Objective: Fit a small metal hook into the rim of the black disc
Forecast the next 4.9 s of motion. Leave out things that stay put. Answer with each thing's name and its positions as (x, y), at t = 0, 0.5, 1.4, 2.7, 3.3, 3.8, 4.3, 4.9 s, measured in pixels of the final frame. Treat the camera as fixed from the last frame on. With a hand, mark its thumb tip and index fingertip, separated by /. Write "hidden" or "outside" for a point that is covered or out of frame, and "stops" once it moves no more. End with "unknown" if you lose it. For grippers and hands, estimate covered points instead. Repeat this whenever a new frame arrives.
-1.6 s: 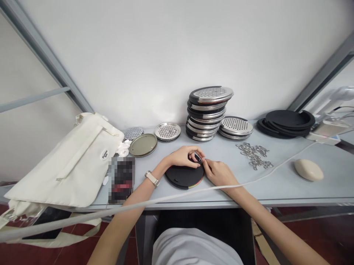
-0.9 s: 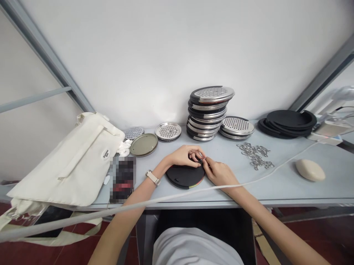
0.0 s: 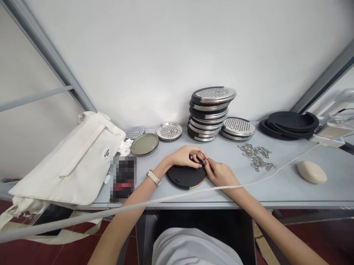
left hand: (201, 167)/(207, 158) (200, 167)/(208, 158) (203, 160)/(206, 154) (202, 167)/(206, 161) (200, 167)/(207, 160) stops

